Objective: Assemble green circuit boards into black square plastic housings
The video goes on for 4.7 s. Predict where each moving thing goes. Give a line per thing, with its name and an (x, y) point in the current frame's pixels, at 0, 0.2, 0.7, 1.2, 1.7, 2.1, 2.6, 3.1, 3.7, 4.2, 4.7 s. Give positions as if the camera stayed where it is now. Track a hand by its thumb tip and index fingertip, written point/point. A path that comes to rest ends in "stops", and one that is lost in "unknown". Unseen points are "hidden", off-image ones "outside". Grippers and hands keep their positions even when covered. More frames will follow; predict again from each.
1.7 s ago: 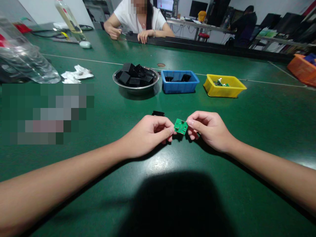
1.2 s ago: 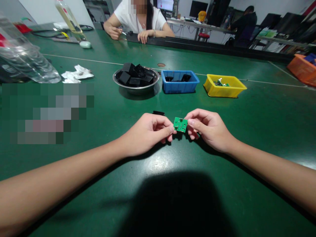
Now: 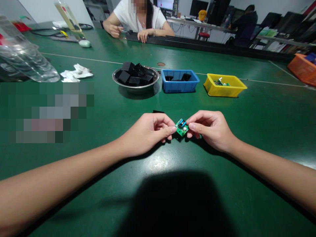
green circuit board: (182, 128) (182, 127) (182, 129) (182, 130) (184, 135) (183, 136) (181, 128) stops
left hand: (184, 131)/(176, 133) (184, 131)/(175, 133) (184, 130)/(175, 133) (182, 139)/(177, 137) (182, 145)/(176, 139) (181, 147)/(181, 136) (177, 137)/(178, 125) stops
right hand: (187, 127)/(187, 126) (185, 129)/(186, 123) (185, 130)/(181, 120) (186, 129)/(181, 120) (185, 127)/(185, 122) (183, 131)/(186, 126) (183, 140)/(180, 122) (182, 137)/(181, 121) (182, 137)/(183, 123) stops

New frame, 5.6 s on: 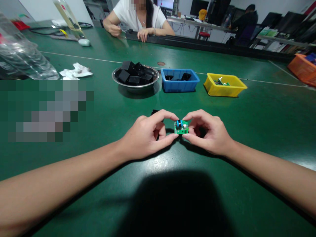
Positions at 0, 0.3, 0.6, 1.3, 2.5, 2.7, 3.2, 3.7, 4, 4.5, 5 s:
black square plastic housing: (155, 112) (155, 112) (155, 112) (155, 112) (155, 112) (155, 112) (155, 112) (155, 112) (155, 112) (158, 117) (165, 122)
left hand: (176, 136)/(177, 124) (177, 137)/(177, 124) (176, 135)/(177, 129) (175, 136)/(178, 130) (178, 139)/(176, 126) (178, 139)/(176, 127) (178, 136)/(177, 128) (177, 138)/(177, 126) (176, 137)/(177, 126) (151, 115)/(157, 102) (162, 129)/(164, 119)
right hand: (182, 138)/(183, 123) (182, 139)/(183, 125) (181, 142)/(181, 129) (182, 143)/(180, 130) (181, 139)/(180, 125) (180, 141)/(179, 128) (180, 143)/(180, 131) (181, 140)/(181, 127) (181, 139)/(182, 125) (181, 131)/(181, 124) (181, 129)/(181, 122)

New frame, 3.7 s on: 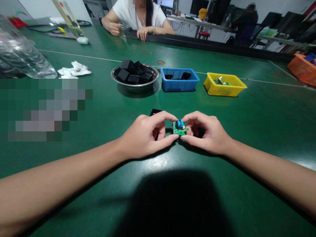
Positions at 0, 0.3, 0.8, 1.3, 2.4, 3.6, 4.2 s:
green circuit board: (180, 128) (179, 128) (178, 124) stops
black square plastic housing: (156, 112) (156, 112) (157, 116) (165, 122) (163, 122) stops
left hand: (176, 137)/(177, 125) (175, 136)/(177, 125) (150, 114)/(156, 101) (161, 128)/(164, 118) (163, 129)/(160, 119) stops
right hand: (180, 140)/(181, 126) (181, 139)/(182, 125) (181, 130)/(181, 123) (181, 129)/(181, 121) stops

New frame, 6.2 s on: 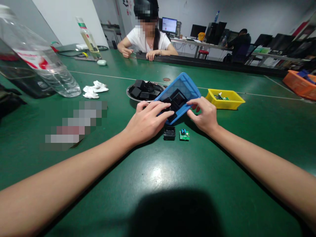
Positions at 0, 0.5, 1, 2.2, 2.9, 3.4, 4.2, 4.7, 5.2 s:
blue plastic bin: (178, 99) (175, 99) (175, 100) (188, 97) (189, 100) stops
black plastic cover plate: (171, 113) (167, 115) (167, 114) (165, 114) (192, 153) (190, 149) (206, 128) (197, 133) (195, 135)
black square plastic frame: (178, 99) (178, 99) (174, 102) (164, 107) (196, 148) (195, 159) (193, 152) (196, 161) (197, 159)
left hand: (165, 118)/(173, 114) (163, 115)/(165, 114) (164, 117)/(167, 113) (163, 111)/(162, 110) (190, 151)/(188, 147) (188, 156)/(191, 147) (187, 161)/(192, 149) (188, 169)/(194, 176) (186, 166)/(192, 173)
right hand: (189, 109)/(187, 106) (185, 111)/(181, 109) (185, 112)/(181, 110) (192, 102)/(194, 100) (195, 158)/(195, 135) (194, 151)/(193, 147) (207, 131)/(214, 130) (206, 139)/(207, 140) (199, 145)/(193, 136)

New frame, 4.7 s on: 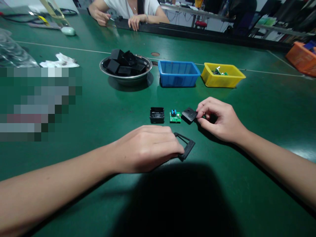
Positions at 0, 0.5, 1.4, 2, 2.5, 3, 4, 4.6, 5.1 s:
black square plastic frame: (184, 145) (184, 144) (186, 142) (186, 142) (184, 140) (210, 108) (208, 110) hidden hidden
left hand: (177, 154)/(184, 161) (175, 151)/(182, 158) (175, 147)/(179, 154) (174, 147)/(180, 154) (175, 146)/(180, 153) (172, 145)/(177, 148) (172, 147)/(161, 154) stops
right hand: (199, 121)/(200, 121) (191, 127)/(184, 118) (197, 123)/(196, 122) (197, 119)/(199, 122) (189, 163)/(186, 150) (217, 104)/(221, 114) (205, 110)/(198, 109) (200, 115)/(195, 110) (197, 117)/(194, 113)

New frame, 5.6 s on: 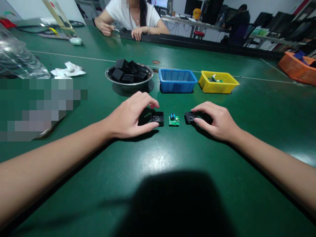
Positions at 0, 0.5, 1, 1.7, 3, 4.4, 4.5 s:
black square plastic housing: (157, 118) (158, 121) (162, 141) (164, 145) (169, 147) (169, 151) (169, 151)
black plastic cover plate: (191, 117) (192, 119) (193, 122) (197, 127) stops
left hand: (159, 124)/(157, 111) (159, 128)/(161, 117) (167, 148)/(160, 138) (169, 153)/(156, 139) (169, 157)/(163, 142) (169, 161)/(162, 150) (170, 162)/(163, 149)
right hand: (195, 120)/(191, 114) (196, 117)/(194, 113) (179, 137)/(177, 131) (172, 142)/(182, 150) (176, 159)/(176, 147) (175, 162)/(175, 148) (175, 163)/(176, 149)

